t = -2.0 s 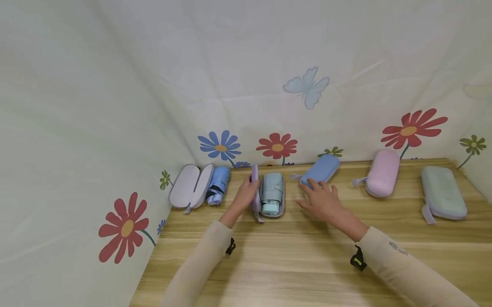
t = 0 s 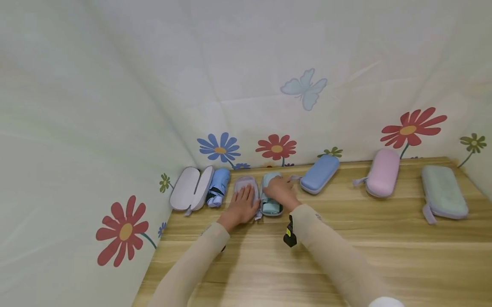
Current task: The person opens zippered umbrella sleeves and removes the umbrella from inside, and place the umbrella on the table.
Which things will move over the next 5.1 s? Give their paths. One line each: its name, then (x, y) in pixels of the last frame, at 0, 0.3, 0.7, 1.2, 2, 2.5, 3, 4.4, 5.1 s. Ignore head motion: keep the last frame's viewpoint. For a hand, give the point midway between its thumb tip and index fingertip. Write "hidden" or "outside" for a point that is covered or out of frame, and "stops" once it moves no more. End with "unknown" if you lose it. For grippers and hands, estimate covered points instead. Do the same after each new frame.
zippered umbrella case with grey-mauve lining: (258, 195) (257, 195) (258, 195) (258, 193) (257, 194) (257, 183) (258, 184) stops
mint green folded umbrella: (271, 194) (271, 193) (271, 193) (271, 193) (276, 188) (274, 220) (274, 239) (268, 231) (266, 229)
left hand: (252, 192) (252, 191) (253, 191) (253, 192) (252, 189) (250, 185) (251, 183) (265, 205) (261, 205)
right hand: (266, 183) (263, 185) (265, 184) (264, 188) (268, 182) (265, 205) (264, 221) (300, 199) (300, 197)

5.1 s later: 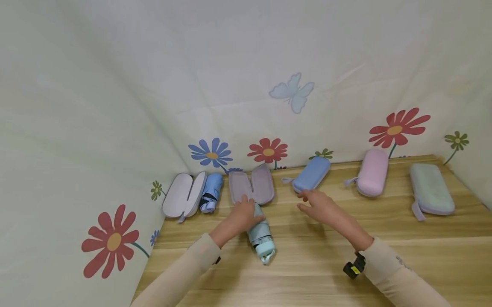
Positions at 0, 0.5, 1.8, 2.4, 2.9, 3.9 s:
zippered umbrella case with grey-mauve lining: (252, 186) (252, 186) (243, 181) stops
mint green folded umbrella: (260, 233) (260, 233) (241, 228) (241, 222) stops
blue zippered umbrella case: (311, 175) (311, 175) (311, 175) (314, 174) (312, 175) (314, 196)
left hand: (254, 209) (262, 208) (262, 191) (304, 176) (303, 177) (303, 181)
right hand: (292, 199) (291, 202) (305, 196) (324, 193) (327, 194) (327, 196)

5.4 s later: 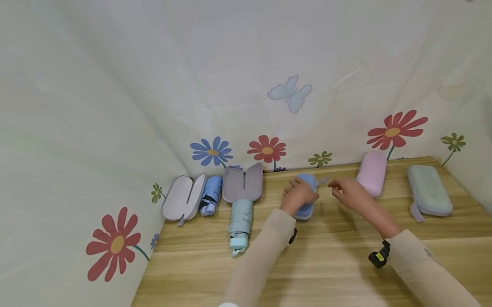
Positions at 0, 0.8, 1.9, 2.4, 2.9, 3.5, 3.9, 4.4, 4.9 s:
blue zippered umbrella case: (304, 196) (305, 188) (303, 186) (304, 185) (304, 186) (308, 192) (308, 193) stops
left hand: (300, 184) (306, 184) (305, 181) (306, 181) (306, 181) (312, 189) (308, 181) (298, 177) (301, 177)
right hand: (322, 187) (322, 192) (320, 191) (321, 187) (324, 183) (326, 185) (328, 187) (316, 214) (314, 216)

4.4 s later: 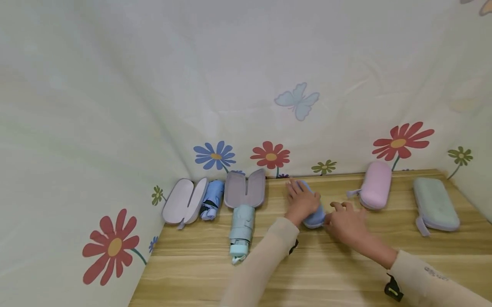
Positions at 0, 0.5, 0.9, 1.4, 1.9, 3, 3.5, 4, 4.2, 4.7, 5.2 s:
right hand: (319, 222) (317, 224) (319, 220) (319, 204) (318, 200) (319, 191) (322, 202) (311, 218) (312, 219) (323, 215) (318, 206)

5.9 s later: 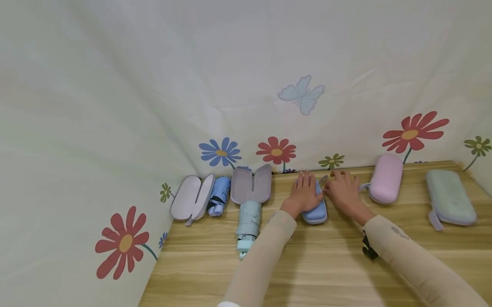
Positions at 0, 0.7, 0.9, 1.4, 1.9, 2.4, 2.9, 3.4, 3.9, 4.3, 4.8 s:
blue zippered umbrella case: (311, 200) (312, 201) (312, 200) (313, 200) (307, 195) (310, 193) (311, 193) (313, 192) (314, 191) (322, 188) (316, 190)
left hand: (311, 182) (312, 182) (313, 183) (307, 183) (314, 191) (317, 194) (306, 178) (310, 181) (317, 184) (315, 175) (296, 180)
right hand: (318, 189) (319, 189) (321, 185) (327, 182) (328, 182) (332, 182) stops

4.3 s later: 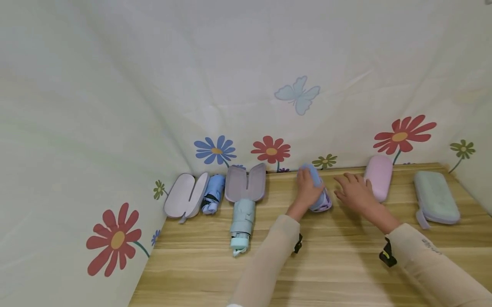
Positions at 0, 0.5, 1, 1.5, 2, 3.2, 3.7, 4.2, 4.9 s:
blue zippered umbrella case: (315, 188) (309, 190) (308, 190) (306, 188) (303, 187) stops
purple folded umbrella: (324, 199) (324, 199) (324, 199) (317, 185) (314, 184) (312, 183) (315, 182) (319, 188) (317, 229)
left hand: (309, 174) (290, 179) (298, 188) (298, 185) (295, 183) stops
right hand: (328, 183) (326, 184) (322, 183) (315, 178) (308, 177) (305, 176) (308, 175) (309, 178) (306, 216)

